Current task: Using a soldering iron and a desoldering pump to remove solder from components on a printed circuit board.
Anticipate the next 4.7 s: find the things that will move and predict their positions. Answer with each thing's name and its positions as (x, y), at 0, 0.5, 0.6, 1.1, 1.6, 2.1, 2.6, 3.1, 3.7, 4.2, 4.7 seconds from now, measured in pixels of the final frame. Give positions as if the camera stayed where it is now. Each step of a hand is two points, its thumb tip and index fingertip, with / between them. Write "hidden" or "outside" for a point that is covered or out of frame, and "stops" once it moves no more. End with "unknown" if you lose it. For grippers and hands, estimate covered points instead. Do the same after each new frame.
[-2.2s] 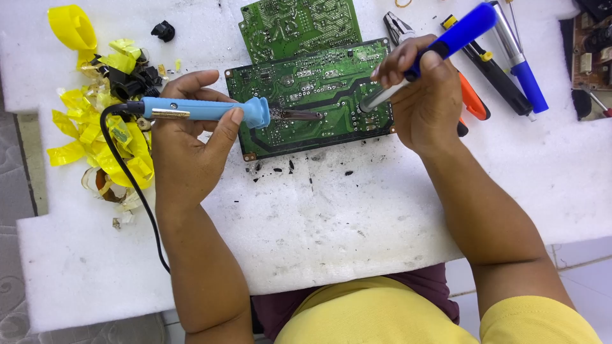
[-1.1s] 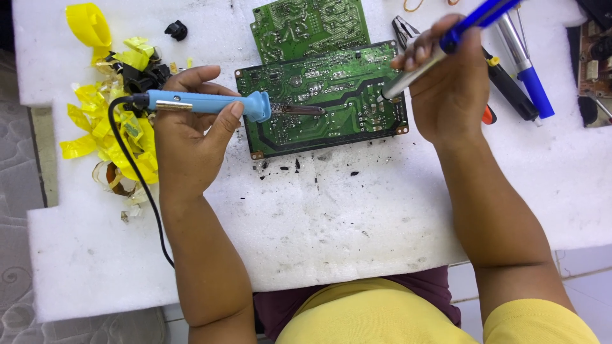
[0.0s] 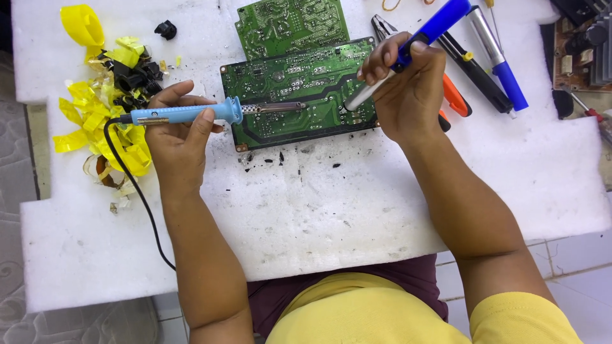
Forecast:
light blue soldering iron: (205, 113) (207, 115) (207, 115) (208, 116) (207, 115) (208, 115) (208, 115) (210, 116) (216, 117) stops
blue and silver desoldering pump: (404, 56) (397, 57) (390, 58) (374, 57) (433, 27) (449, 45) (429, 51) (421, 49) (408, 54) (400, 56) (396, 53)
left hand: (213, 111)/(190, 86) (216, 114)/(193, 90) (217, 114)/(193, 90) (219, 115)/(195, 91) (218, 114)/(194, 90) (220, 115)/(194, 90) (218, 115)/(193, 90) (220, 116)/(196, 92) (229, 116)/(200, 91) stops
right hand: (412, 47)/(392, 66) (403, 53)/(381, 71) (387, 60)/(371, 64) (359, 66)/(352, 54) (430, 25)/(425, 9) (525, 45)/(436, 55) (502, 42)/(415, 67) (422, 36)/(409, 54) (410, 43)/(390, 62) (403, 46)/(380, 63) (399, 44)/(375, 57)

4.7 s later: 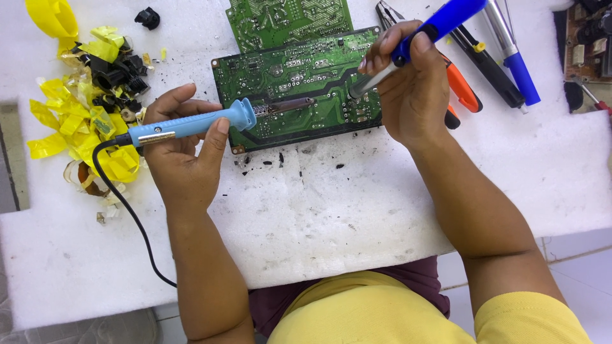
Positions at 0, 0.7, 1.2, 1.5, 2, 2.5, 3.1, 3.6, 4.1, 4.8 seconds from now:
light blue soldering iron: (210, 121) (191, 112) (192, 114) (193, 115) (193, 116) (194, 115) (182, 112) (166, 106) (170, 110) (174, 110)
blue and silver desoldering pump: (412, 48) (446, 23) (449, 35) (420, 38) (402, 40) (386, 36) (396, 27) (360, 1) outside (344, 10)
left hand: (225, 119)/(192, 91) (202, 112)/(170, 92) (203, 112)/(171, 90) (204, 115)/(172, 91) (205, 115)/(172, 94) (206, 114)/(173, 92) (191, 108)/(155, 90) (169, 103)/(132, 88) (175, 106)/(135, 90) (177, 109)/(138, 91)
right hand: (417, 38)/(387, 51) (511, 5)/(442, 8) (485, 12)/(443, 33) (427, 25)/(412, 37) (408, 30)/(389, 43) (372, 40)/(365, 18) (415, 0)/(395, 1) outside outside/(366, 6) outside/(334, 10)

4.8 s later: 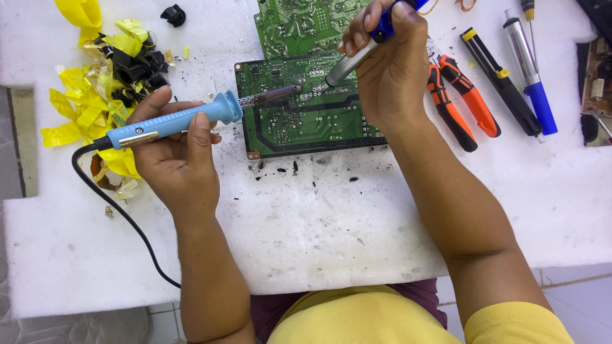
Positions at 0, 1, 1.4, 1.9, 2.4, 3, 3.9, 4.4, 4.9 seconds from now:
blue and silver desoldering pump: (381, 32) (357, 30) (391, 27) (403, 28) (394, 30) (370, 31) (414, 30) (407, 34) (401, 37)
left hand: (203, 114)/(166, 94) (211, 115)/(178, 94) (206, 112)/(174, 91) (205, 111)/(174, 91) (204, 113)/(173, 93) (206, 114)/(175, 94) (181, 112)/(166, 96) stops
right hand: (397, 9)/(371, 31) (357, 24)/(342, 12) outside/(383, 13) outside/(402, 22) (399, 1)/(390, 26) (369, 19)/(357, 18) outside/(428, 12) unknown

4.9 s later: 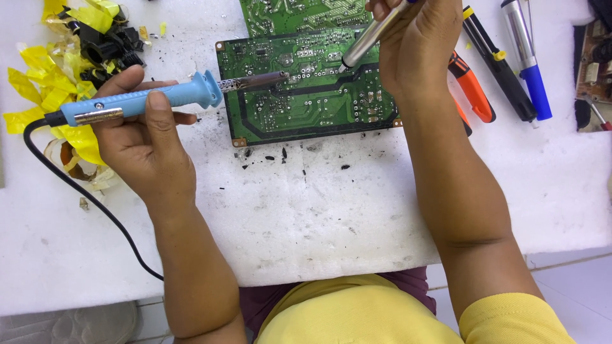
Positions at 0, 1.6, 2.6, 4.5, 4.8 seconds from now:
light blue soldering iron: (170, 97) (156, 89) (156, 93) (170, 91) (187, 92)
blue and silver desoldering pump: (395, 13) (417, 4) outside outside outside
left hand: (155, 95)/(136, 75) (146, 90)/(111, 74) (148, 94)/(115, 76) (162, 93)/(134, 75) (186, 94)/(157, 76)
right hand: outside outside (359, 1)/outside outside outside

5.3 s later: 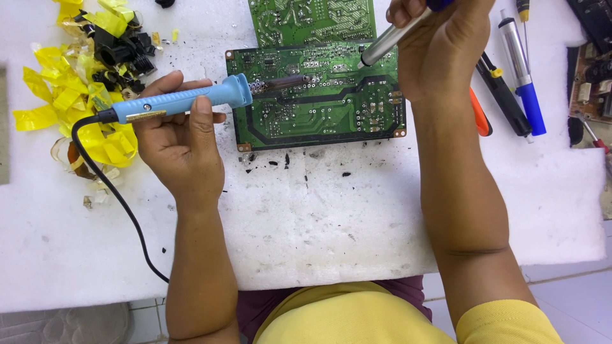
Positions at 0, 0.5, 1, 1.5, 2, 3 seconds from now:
light blue soldering iron: (205, 97) (204, 98) (206, 98) (183, 96) (148, 110) (155, 109)
blue and silver desoldering pump: (424, 10) (408, 9) (371, 13) (384, 14) (364, 33) (339, 59)
left hand: (204, 99)/(177, 80) (206, 102)/(177, 82) (208, 102)/(180, 82) (181, 97)/(152, 77) (133, 106)/(111, 78) (138, 103)/(118, 77)
right hand: outside outside/(411, 2) outside outside (455, 11)/(366, 27) (346, 42)/(330, 58)

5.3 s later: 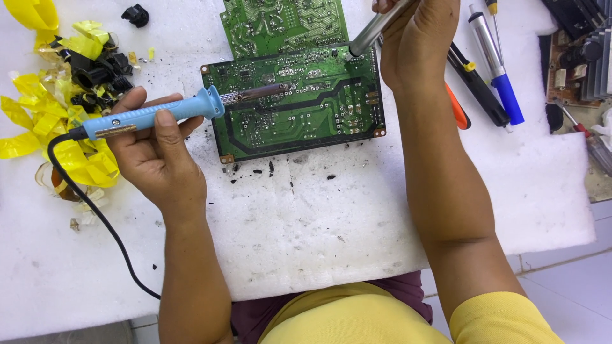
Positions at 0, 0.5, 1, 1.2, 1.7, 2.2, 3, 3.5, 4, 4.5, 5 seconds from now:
light blue soldering iron: (180, 110) (176, 109) (169, 107) (166, 108) (166, 109) (166, 110) (163, 109) (147, 110) (149, 114) (166, 112) (163, 111)
blue and silver desoldering pump: hidden (375, 11) (391, 3) (408, 3) (387, 7) (373, 11) (344, 7) outside (390, 3) (372, 6) (357, 5)
left hand: (163, 112)/(139, 94) (162, 111)/(135, 94) (156, 111)/(129, 93) (155, 111)/(127, 95) (155, 112)/(126, 94) (156, 113)/(125, 94) (152, 111)/(120, 96) (138, 114)/(112, 101) (140, 117)/(112, 102) (160, 117)/(132, 102) (156, 116)/(129, 101)

